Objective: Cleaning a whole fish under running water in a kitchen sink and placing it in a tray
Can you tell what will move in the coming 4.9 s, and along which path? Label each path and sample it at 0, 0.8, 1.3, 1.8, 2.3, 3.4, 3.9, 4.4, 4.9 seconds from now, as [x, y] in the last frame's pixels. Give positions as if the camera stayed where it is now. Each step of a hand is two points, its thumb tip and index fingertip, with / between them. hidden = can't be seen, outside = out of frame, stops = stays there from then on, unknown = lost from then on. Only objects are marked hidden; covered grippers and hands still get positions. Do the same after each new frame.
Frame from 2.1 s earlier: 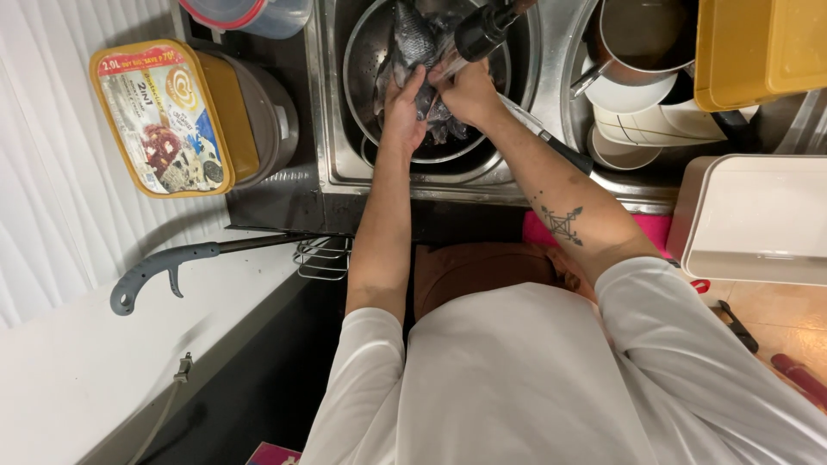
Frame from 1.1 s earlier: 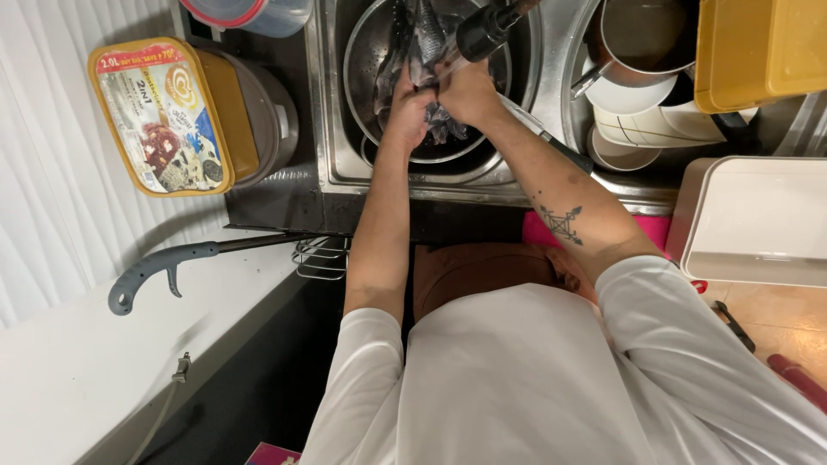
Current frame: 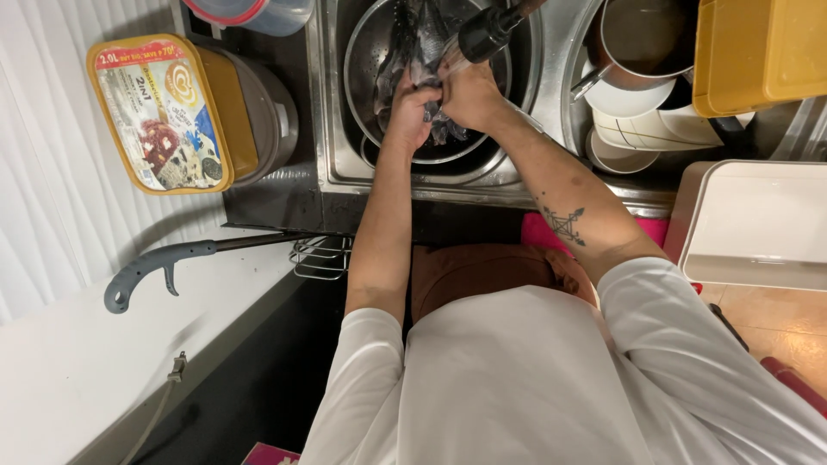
left hand: [442, 93]/[437, 61] [447, 105]/[441, 70] [435, 99]/[433, 67] [436, 90]/[428, 62] [429, 91]/[418, 62] [435, 95]/[429, 67] [433, 101]/[424, 59] [444, 108]/[430, 54] [442, 103]/[427, 53]
right hand: [452, 93]/[453, 102] [441, 58]/[440, 63] [434, 87]/[434, 77] [444, 75]/[445, 76] [431, 77]/[429, 75] [448, 85]/[441, 81] [431, 92]/[427, 82] [441, 77]/[438, 87] [454, 78]/[438, 86]

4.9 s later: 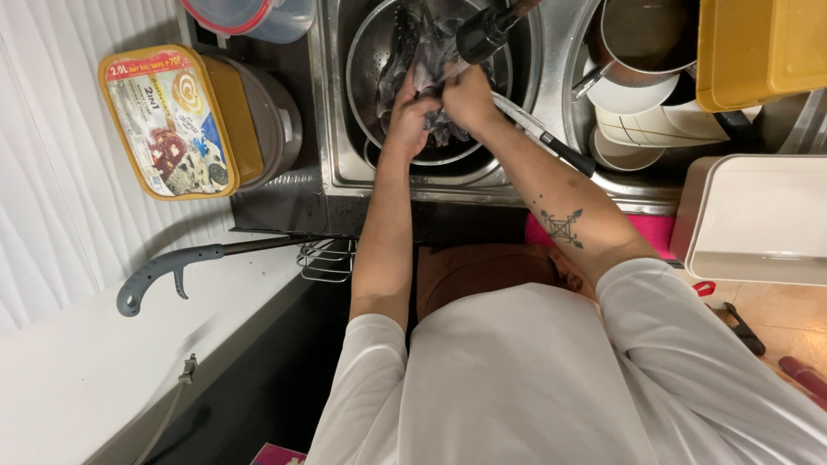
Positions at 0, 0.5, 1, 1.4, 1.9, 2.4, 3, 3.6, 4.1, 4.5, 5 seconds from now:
left hand: [441, 105]/[426, 55] [437, 106]/[426, 64] [441, 101]/[435, 64] [438, 106]/[435, 72] [437, 107]/[432, 71] [440, 107]/[433, 71] [441, 104]/[436, 66] [453, 83]/[453, 50] [447, 82]/[442, 55] [451, 90]/[448, 54] [458, 87]/[455, 56]
right hand: [453, 80]/[437, 88] [424, 84]/[424, 77] [434, 70]/[430, 86] [429, 77]/[431, 85] [425, 81]/[428, 84] [440, 79]/[424, 78] [431, 72]/[425, 64] [447, 78]/[446, 92] [434, 58]/[434, 62] [435, 62]/[432, 64] [443, 61]/[433, 42]

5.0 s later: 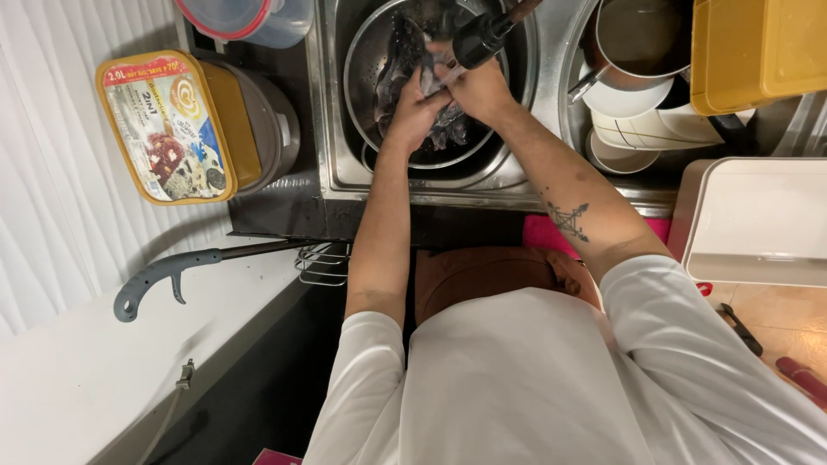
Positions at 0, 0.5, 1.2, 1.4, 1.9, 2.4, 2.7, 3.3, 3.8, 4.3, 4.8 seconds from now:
left hand: [456, 92]/[452, 61] [449, 99]/[451, 81] [439, 94]/[443, 66] [449, 94]/[442, 57] [446, 98]/[441, 56] [448, 82]/[419, 42] [442, 86]/[407, 45] [445, 93]/[410, 52] [442, 90]/[414, 55] [452, 88]/[415, 62] [437, 97]/[419, 57]
right hand: [440, 66]/[430, 47] [441, 69]/[434, 63] [440, 85]/[436, 86] [433, 68]/[431, 62] [435, 81]/[435, 88] [424, 71]/[430, 67] [422, 65]/[431, 53] [428, 69]/[432, 68] [429, 62]/[434, 75] [419, 69]/[429, 78] [429, 81]/[434, 89]

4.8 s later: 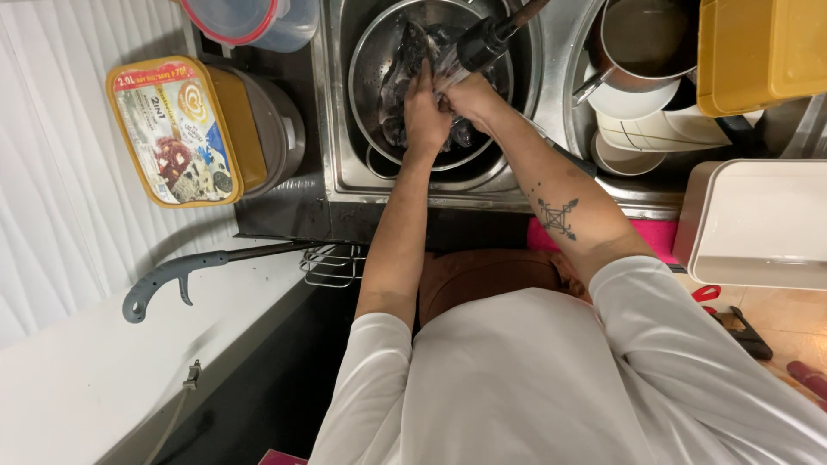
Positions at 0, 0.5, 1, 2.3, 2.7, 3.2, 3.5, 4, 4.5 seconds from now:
whole dark silver fish: [445, 72] [443, 73] [421, 71] [434, 73] [467, 92] [511, 84] [624, 89] outside outside
left hand: [442, 99]/[423, 59] [443, 101]/[420, 64] [437, 101]/[420, 71] [398, 61]/[411, 66] [445, 60]/[458, 69] [457, 70]/[445, 64] [479, 128]/[463, 90] [450, 125]/[449, 104] [472, 101]/[445, 73]
right hand: [434, 82]/[439, 91] [439, 89]/[438, 79] [449, 64]/[448, 65] [438, 71]/[428, 76] [464, 86]/[467, 70] [531, 91]/[536, 66] [638, 103]/[648, 75] outside [801, 229]/outside

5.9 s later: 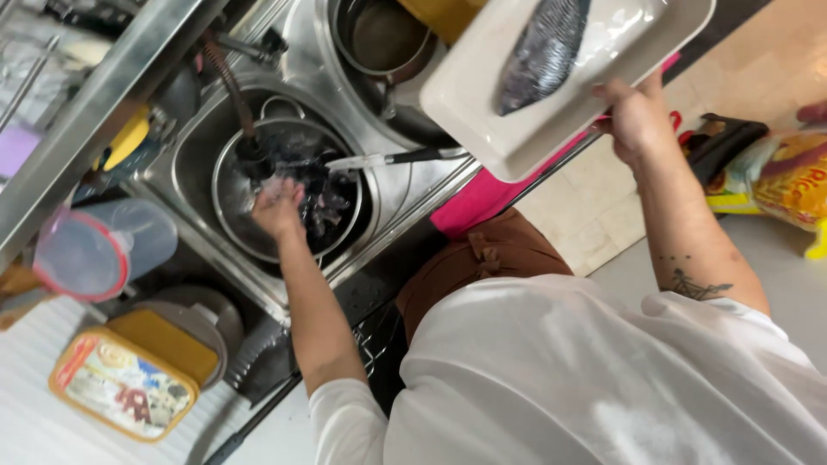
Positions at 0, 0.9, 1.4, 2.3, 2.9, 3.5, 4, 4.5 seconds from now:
whole dark silver fish: [544, 52] [544, 52] [544, 52] [251, 200] [288, 198] [302, 197] [287, 198] [332, 112]
beige rectangular tray: [562, 62] [321, 138] [273, 187] [239, 243] [192, 241] [220, 247] [288, 205] [283, 193]
left hand: [290, 179]/[284, 181] [211, 221]/[256, 189] [247, 269]/[239, 255] [178, 309]/[169, 299] [209, 298]/[119, 317] [190, 318]/[170, 313] [256, 279]/[242, 272] [246, 268]/[235, 254]
right hand: [601, 87]/[620, 66] [328, 175]/[351, 157] [302, 186]/[271, 176] [212, 200]/[209, 201] [267, 196]/[269, 178] [256, 190]/[261, 171] [265, 235]/[222, 200] [290, 170]/[268, 141]

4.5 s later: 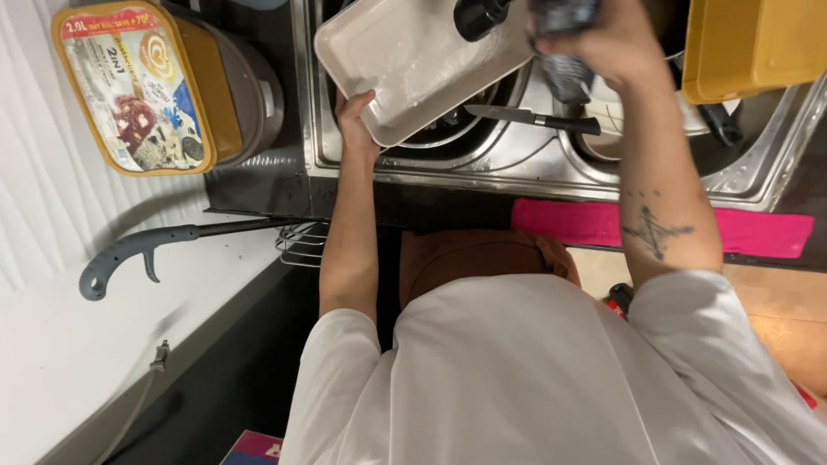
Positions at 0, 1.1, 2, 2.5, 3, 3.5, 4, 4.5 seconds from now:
whole dark silver fish: [565, 32] [690, 88] [708, 97] [669, 94] [676, 96] [692, 99] [757, 114] [768, 122]
beige rectangular tray: [424, 54] [413, 87] [447, 80] [325, 59] [313, 41] [421, 69] [539, 63] [597, 68]
left hand: [373, 95]/[364, 71] [334, 96]/[342, 98] [368, 106]/[375, 109] [310, 97]/[239, 74] [331, 121]/[260, 87] [359, 108]/[346, 95] [448, 91]/[452, 95] [504, 112]/[511, 112]
right hand: [536, 55]/[551, 6] [666, 100]/[726, 40] [688, 101]/[754, 48] [645, 104]/[699, 47] [655, 104]/[708, 50] [667, 109]/[730, 55] [729, 117]/[815, 73] [746, 125]/outside

